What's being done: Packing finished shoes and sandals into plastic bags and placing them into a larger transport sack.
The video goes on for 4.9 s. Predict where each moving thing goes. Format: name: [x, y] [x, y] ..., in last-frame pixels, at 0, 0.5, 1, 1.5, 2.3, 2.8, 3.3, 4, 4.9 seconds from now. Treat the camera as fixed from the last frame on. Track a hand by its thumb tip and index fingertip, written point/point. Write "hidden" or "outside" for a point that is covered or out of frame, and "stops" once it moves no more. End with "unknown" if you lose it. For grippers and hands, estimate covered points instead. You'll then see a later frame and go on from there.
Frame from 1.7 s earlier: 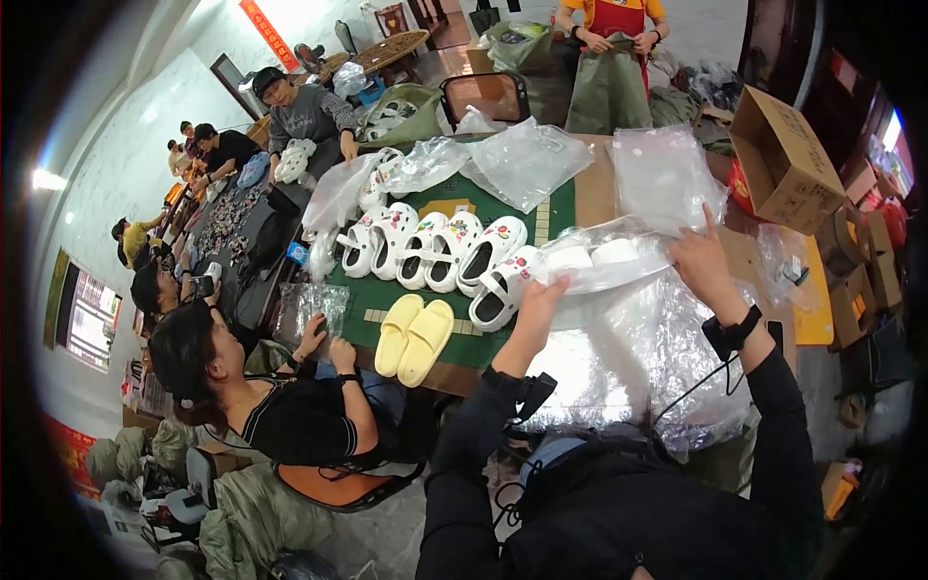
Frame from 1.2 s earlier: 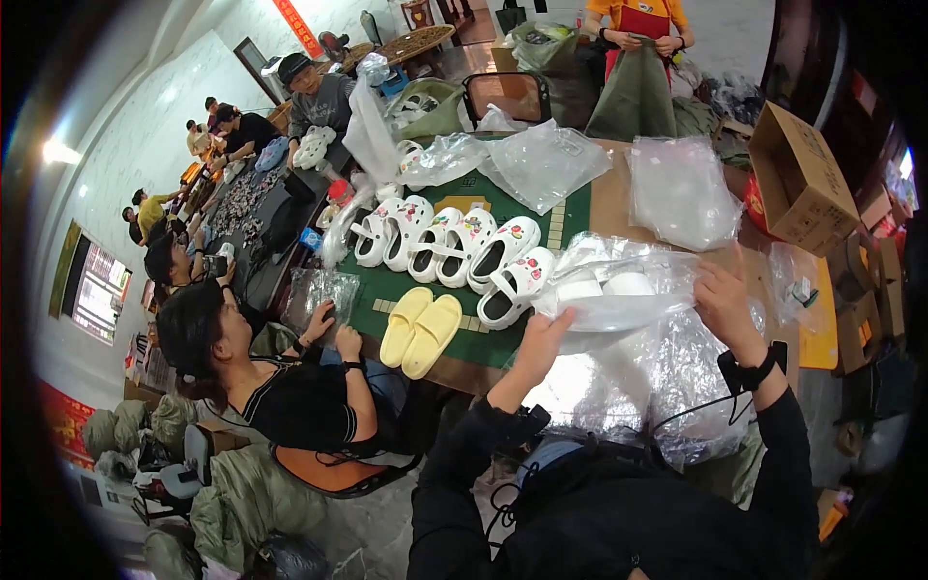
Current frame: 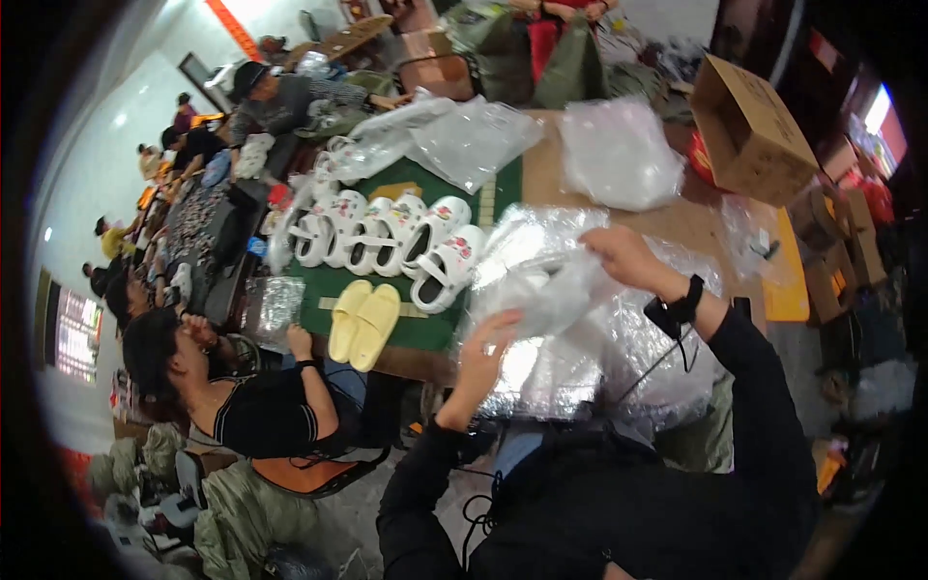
white shoes in a translucent bag: [548, 294] [626, 197] [610, 221] [709, 252] [641, 455] [668, 473] [684, 485] [641, 469] hidden
large green transport sack: [703, 438] [703, 438] [703, 438] [703, 438] [703, 438] [703, 438] [703, 438] [700, 452] [670, 465]
left hand: [509, 330]/[517, 319] [494, 351]/[475, 328] [527, 388]/[538, 360] [498, 403]/[505, 393] [488, 508]/[485, 506] [586, 477]/[596, 464] [638, 421]/[647, 422] [587, 491]/[595, 492] [598, 467]/[604, 462]
right hand: [603, 253]/[591, 245] [675, 196]/[668, 192] [669, 184]/[662, 182] [796, 265]/[797, 243] [711, 450]/[704, 436] [687, 505]/[687, 502] [680, 521]/[684, 518] [658, 477]/[657, 475] [654, 462]/[650, 456]

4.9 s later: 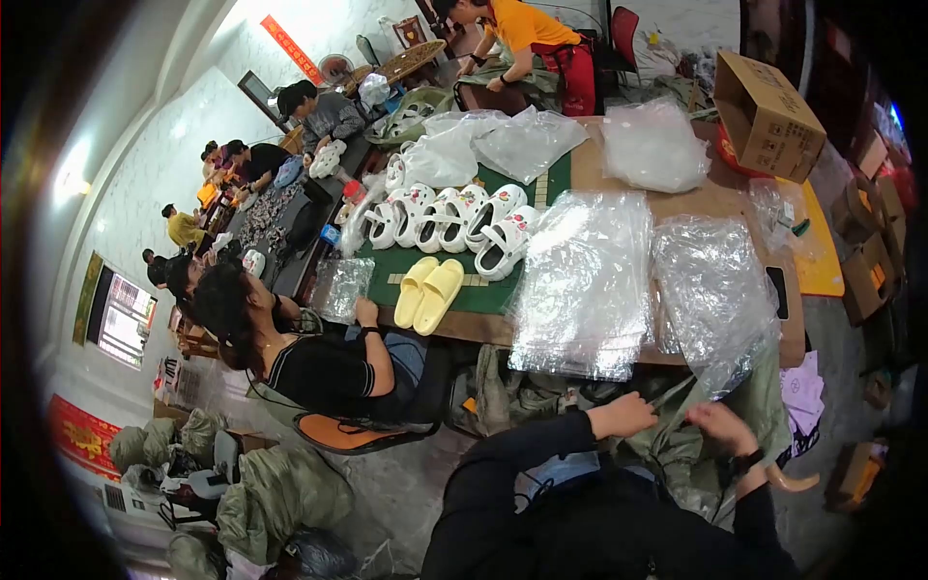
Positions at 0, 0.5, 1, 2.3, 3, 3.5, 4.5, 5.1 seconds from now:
pair of white clogs with fruit charms: [500, 232] [500, 232] [500, 232] [511, 245] [500, 265] [496, 259] stops
printed translucent plastic bag: [439, 157] [439, 157] [439, 157] [439, 157] [439, 157] [440, 150] [524, 134] [677, 219]
left hand: [640, 428]/[646, 423] [550, 354]/[554, 349] [524, 297]/[530, 294] [505, 251]/[502, 246] [503, 290]/[492, 272] [445, 265]/[441, 254] [437, 121]/[456, 128] [598, 194]/[623, 206]
right hand: [695, 418]/[691, 416] [802, 430]/[718, 384] [687, 244]/[638, 261] [590, 292]/[583, 274] [484, 203]/[483, 183] [449, 179]/[456, 172] [562, 86]/[566, 93] [729, 230]/[724, 227]

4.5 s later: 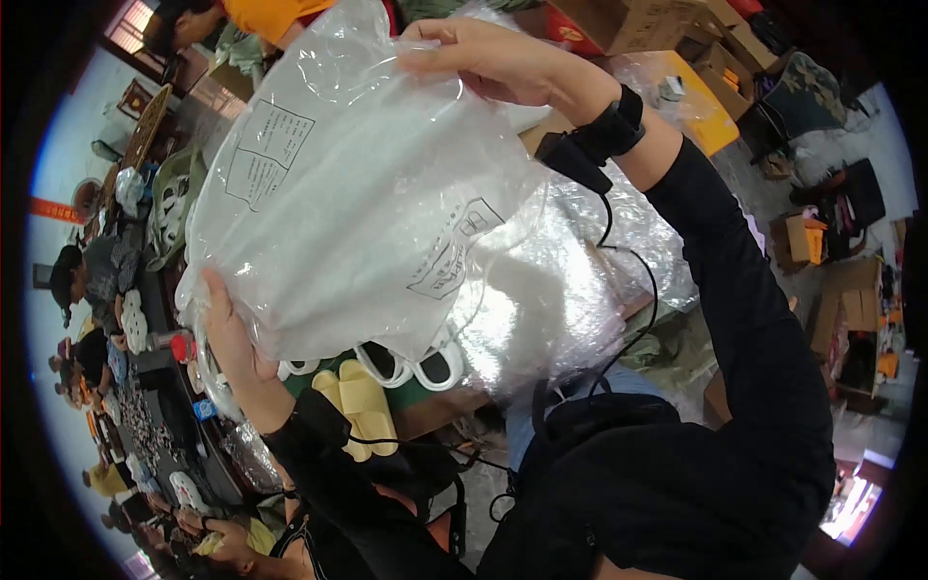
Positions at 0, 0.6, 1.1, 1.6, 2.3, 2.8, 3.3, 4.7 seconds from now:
printed translucent plastic bag: [362, 196] [615, 185] [627, 210] [631, 190] stops
printed translucent plastic bag: hidden [237, 253] [237, 253] [237, 253] [223, 278] [267, 321] [255, 332] [303, 176]
crumpled clear plastic bag: [226, 186] [226, 186] [226, 186] [226, 186] [226, 186] [253, 216] [253, 300] [301, 165]
left hand: [203, 270]/[236, 246] [486, 191]/[518, 183] [523, 222]/[507, 202] [366, 315]/[350, 305] [271, 343]/[284, 327] [313, 353]/[297, 353] [319, 354]/[296, 353] [324, 255]/[325, 247]
right hand: [404, 65]/[401, 71] [664, 160]/[646, 151] [642, 194]/[629, 171] [354, 221]/[327, 214] [279, 290]/[277, 294] [273, 193]/[268, 187] [250, 317]/[267, 322] [334, 161]/[342, 137]

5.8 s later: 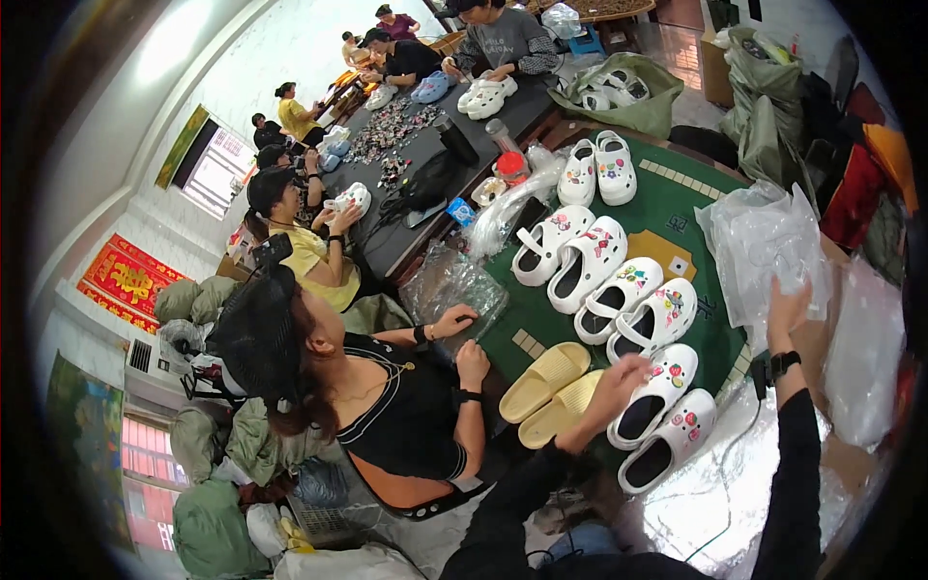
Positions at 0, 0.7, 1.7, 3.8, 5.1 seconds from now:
left hand: [644, 372]/[650, 366] [738, 521]/[759, 513] [762, 491]/[778, 481] [723, 558]/[719, 556] unknown
right hand: [773, 282]/[799, 279] [628, 568]/[637, 526] [635, 538]/[622, 525] [673, 501]/[676, 495] unknown

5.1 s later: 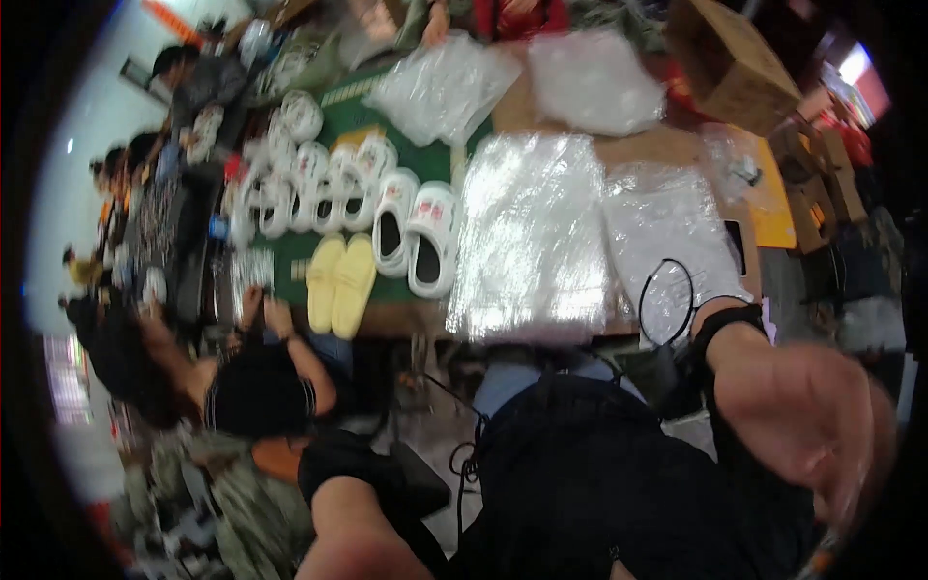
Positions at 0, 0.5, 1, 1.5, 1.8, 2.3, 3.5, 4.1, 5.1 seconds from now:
crumpled grey-green woven sack: hidden [423, 357] [467, 361] [486, 391] [473, 413] [464, 394] [479, 404] [475, 385] [453, 402]
right hand: [846, 491]/[833, 507] [517, 390]/[516, 377] [486, 346]/[511, 339] [494, 414]/[505, 398] [529, 440]/[534, 433] [528, 416]/[529, 400] [469, 438]/[464, 425] [461, 414]/[472, 398] [472, 393]/[493, 407]

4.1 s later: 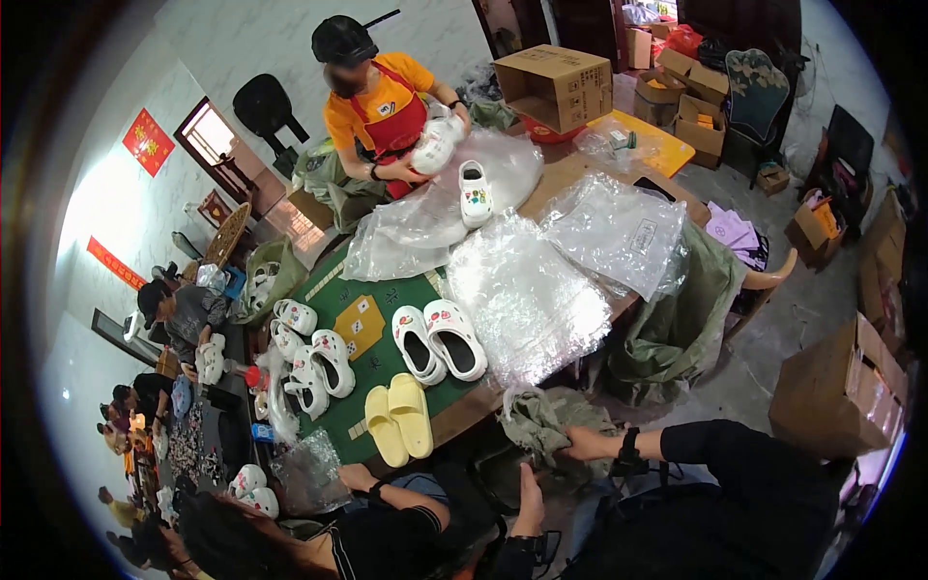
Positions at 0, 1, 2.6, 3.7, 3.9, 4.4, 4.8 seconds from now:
crumpled grey-green woven sack: [551, 428] [544, 454] [539, 483] [540, 440] [539, 437] [535, 452] [570, 454]
left hand: [529, 463]/[532, 465] [504, 475]/[497, 468] [339, 472]/[343, 472] [510, 466]/[504, 467] [510, 468]/[503, 467] [511, 462]/[502, 445] [573, 499]/[537, 496]
right hand: [557, 454]/[557, 439] [551, 427]/[579, 435] [455, 206]/[453, 182] [604, 237]/[630, 224] [620, 239]/[643, 233] [571, 464]/[524, 433] [568, 461]/[558, 460]

